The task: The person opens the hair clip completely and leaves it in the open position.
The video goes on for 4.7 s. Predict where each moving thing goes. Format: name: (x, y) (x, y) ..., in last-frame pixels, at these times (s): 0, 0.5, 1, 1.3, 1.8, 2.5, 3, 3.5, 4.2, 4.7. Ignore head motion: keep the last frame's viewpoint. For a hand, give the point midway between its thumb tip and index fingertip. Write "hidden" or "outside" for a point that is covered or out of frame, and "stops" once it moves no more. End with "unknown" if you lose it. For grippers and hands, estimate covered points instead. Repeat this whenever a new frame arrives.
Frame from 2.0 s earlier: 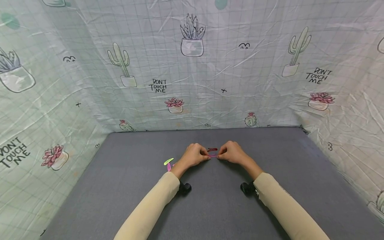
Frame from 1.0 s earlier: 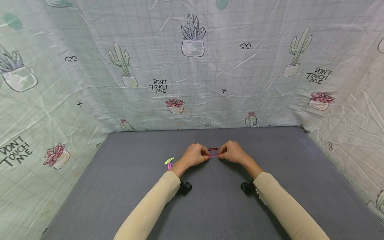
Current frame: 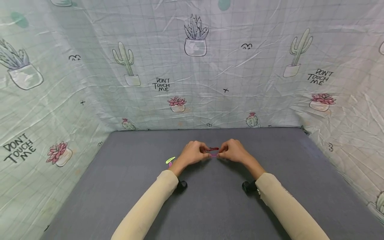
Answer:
red snap hair clip: hidden (184, 165) (184, 165) (184, 165) (184, 164) (186, 159) (195, 156) (209, 157) (219, 162) (216, 162)
left hand: (209, 154) (195, 152) (179, 159) (179, 167) (180, 168) (181, 163) (191, 159) (203, 159) (213, 164) (211, 163)
right hand: (217, 155) (203, 155) (188, 160) (184, 163) (185, 163) (187, 162) (197, 157) (210, 158) (221, 164) (220, 163)

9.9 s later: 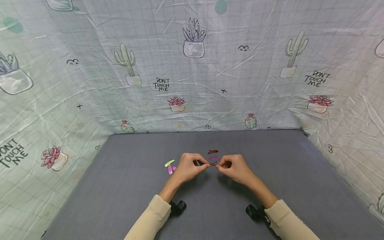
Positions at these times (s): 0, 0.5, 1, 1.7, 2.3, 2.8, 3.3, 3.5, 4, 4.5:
left hand: (209, 166) (209, 166) (207, 165) (207, 163) (209, 165) (209, 167) (209, 167) (209, 166) (202, 161) (185, 161)
right hand: (217, 169) (217, 168) (216, 167) (216, 163) (219, 166) (219, 167) (220, 168) (220, 165) (213, 160) (194, 162)

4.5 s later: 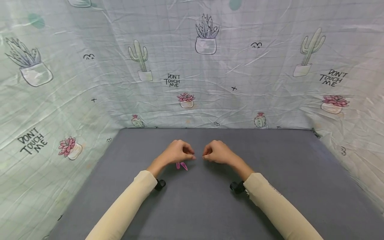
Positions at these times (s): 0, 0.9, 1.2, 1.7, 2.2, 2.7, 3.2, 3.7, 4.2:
left hand: (193, 157) (179, 159) (178, 161) (179, 164) (180, 165) (180, 165) (180, 166) (180, 165) (184, 162)
right hand: (202, 158) (184, 169) (184, 169) (186, 169) (186, 169) (187, 169) (188, 169) (189, 167) (194, 164)

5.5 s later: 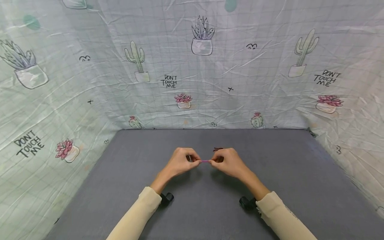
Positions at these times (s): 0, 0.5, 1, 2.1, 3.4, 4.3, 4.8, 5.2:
pink-purple snap hair clip: (205, 161) (215, 159) stops
left hand: (199, 163) (210, 162) (209, 165) (210, 165) (209, 164) stops
right hand: (209, 164) (220, 163) (221, 166) (221, 167) (220, 164) stops

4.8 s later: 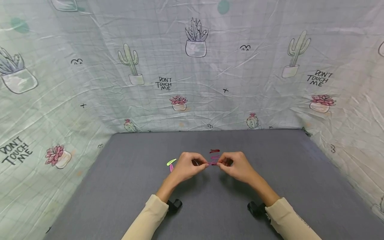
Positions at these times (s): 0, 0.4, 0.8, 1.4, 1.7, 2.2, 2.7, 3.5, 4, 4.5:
pink-purple snap hair clip: (213, 163) (213, 162) (216, 161) (219, 166) (218, 168) (218, 170) (217, 170) (216, 170) (216, 170) hidden
left hand: (207, 166) (208, 164) (210, 162) (213, 167) (212, 169) (212, 171) (212, 171) (197, 161) (173, 159) (164, 164)
right hand: (217, 167) (218, 165) (221, 163) (223, 168) (222, 171) (222, 173) (222, 173) (216, 164) (195, 159) (180, 158)

